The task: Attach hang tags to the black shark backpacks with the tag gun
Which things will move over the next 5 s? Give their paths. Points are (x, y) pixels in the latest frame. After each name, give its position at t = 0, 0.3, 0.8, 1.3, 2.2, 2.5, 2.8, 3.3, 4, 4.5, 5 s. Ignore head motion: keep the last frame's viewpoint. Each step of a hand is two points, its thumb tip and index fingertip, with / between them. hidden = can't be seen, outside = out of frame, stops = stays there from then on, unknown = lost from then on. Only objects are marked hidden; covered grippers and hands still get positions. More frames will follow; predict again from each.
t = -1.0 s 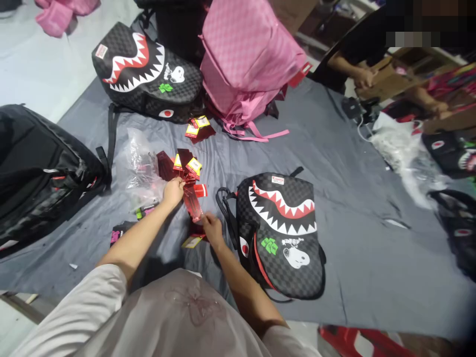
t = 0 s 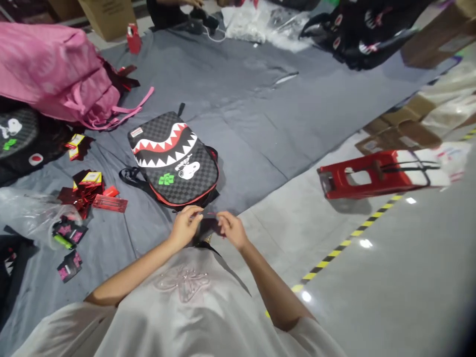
red and yellow hang tag set: (207, 227) (265, 216) (226, 228) (166, 247) (160, 239) (163, 239) (164, 230) (167, 235) (167, 227) stops
left hand: (201, 215)/(202, 209) (208, 207)/(204, 200) (205, 212)/(207, 202) (154, 225)/(159, 228) (171, 226)/(169, 224) (167, 229)/(166, 219) (163, 222)/(166, 222) (169, 224)/(174, 225) (165, 221)/(171, 222) (170, 224)/(170, 223) (171, 225)/(172, 227)
right hand: (220, 217)/(214, 216) (241, 202)/(234, 199) (217, 214)/(214, 216) (172, 229)/(170, 225) (182, 216)/(183, 217) (179, 214)/(180, 212) (169, 215)/(170, 218) (173, 217)/(171, 219) (171, 218)/(169, 223) (173, 220)/(173, 226) (170, 220)/(173, 226)

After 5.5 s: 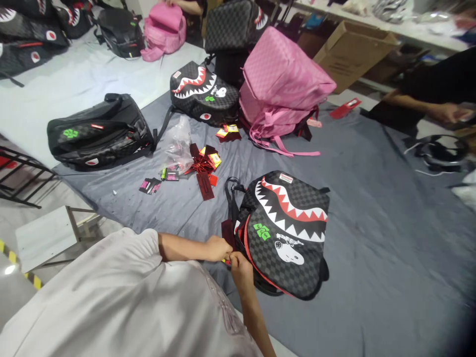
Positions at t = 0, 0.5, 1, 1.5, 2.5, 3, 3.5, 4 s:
red and yellow hang tag set: (226, 259) (230, 257) (226, 260) (225, 254) (229, 254) (230, 256) (230, 258) (219, 244)
left hand: (230, 258)/(226, 257) (227, 256)/(227, 258) (229, 257)/(229, 257) (229, 256)/(228, 257) (230, 257)/(230, 256) (230, 254)/(229, 254) (231, 257)/(230, 257) (209, 215)/(216, 212)
right hand: (233, 255)/(229, 260) (233, 255)/(234, 255) (232, 254)/(235, 254) (233, 253)/(235, 254) (233, 253)/(235, 254) (232, 251)/(235, 252) (233, 249)/(235, 252) (229, 221)/(230, 222)

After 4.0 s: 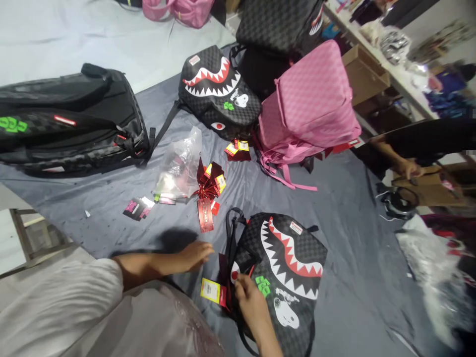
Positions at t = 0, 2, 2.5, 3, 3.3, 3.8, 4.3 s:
black checkered backpack with green strap logo: (68, 122) (68, 122) (68, 122) (68, 122) (71, 133) (73, 196) (91, 207)
green pen-shaped tool: (158, 198) (158, 198) (162, 186) (159, 204) (135, 229) (10, 209) (40, 227)
white-topped stool: (11, 240) outside hidden hidden hidden hidden hidden
left hand: (208, 259)/(215, 254) (6, 209)/outside unknown
right hand: (233, 280)/(232, 276) (154, 190)/(165, 188) (155, 192)/(163, 189) (146, 208)/(164, 201) (129, 224)/(143, 221) (23, 211)/(13, 199) (47, 231)/(52, 220)

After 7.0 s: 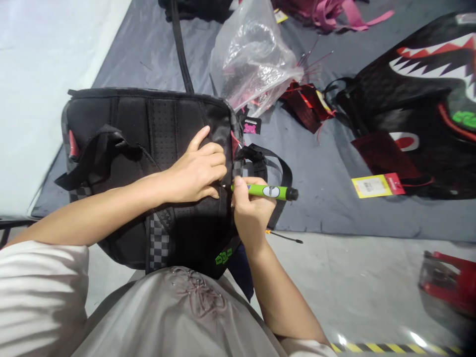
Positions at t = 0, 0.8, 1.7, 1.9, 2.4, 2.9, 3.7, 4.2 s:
black checkered backpack with green strap logo: (152, 178) (149, 178) (167, 188) (169, 196) (207, 233) (207, 226) (207, 224) (202, 223)
green pen-shaped tool: (266, 190) (263, 187) (226, 233) (262, 258) (270, 321) (249, 289) (281, 244) (263, 238)
left hand: (225, 194)/(216, 182) (225, 193)/(216, 181) (201, 179)/(201, 159) (216, 198)/(206, 177) (239, 264)/(224, 251) (221, 181)/(244, 140) (221, 200)/(264, 159) (222, 195)/(258, 155)
right hand: (235, 176)/(236, 185) (233, 175)/(234, 185) (214, 216)/(214, 203) (244, 237)/(259, 220) (247, 264)/(255, 281) (227, 256)/(233, 264) (253, 228)/(259, 215) (244, 234)/(238, 222)

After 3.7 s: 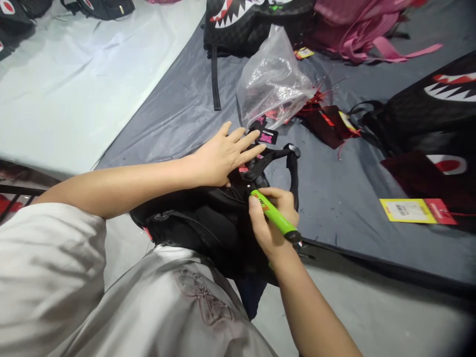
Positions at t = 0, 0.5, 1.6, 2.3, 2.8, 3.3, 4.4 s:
black checkered backpack with green strap logo: (216, 218) (207, 209) (210, 211) (211, 208) (209, 208) (210, 208) (203, 222)
green pen-shaped tool: (274, 215) (258, 207) (249, 200) (254, 202) (250, 201) (251, 201) (237, 214)
left hand: (230, 183)/(269, 149) (230, 178)/(265, 146) (236, 178)/(260, 140) (232, 176)/(258, 141) (232, 175)/(261, 140) (230, 175)/(261, 140) (196, 193)/(224, 139)
right hand: (251, 199)/(258, 191) (243, 204)/(239, 195) (236, 199)/(228, 192) (239, 201)/(237, 192) (242, 202)/(231, 193) (243, 201)/(230, 194) (225, 217)/(217, 207)

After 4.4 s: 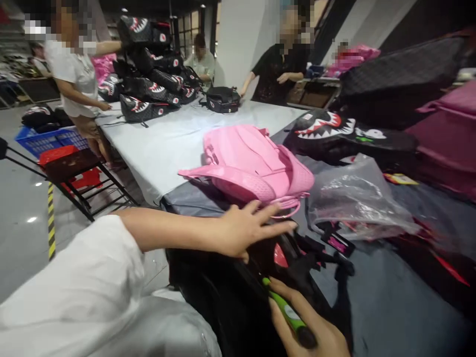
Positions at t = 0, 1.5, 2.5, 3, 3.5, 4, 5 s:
black checkered backpack with green strap logo: (245, 293) (226, 280) (216, 271) (218, 273) (215, 272) (216, 266) (216, 272)
green pen-shaped tool: (288, 311) (231, 249) (224, 243) stops
left hand: (246, 258)/(295, 229) (212, 219)/(242, 199) stops
right hand: (272, 304)/(266, 286) (223, 247)/(220, 236) (218, 242)/(214, 231) stops

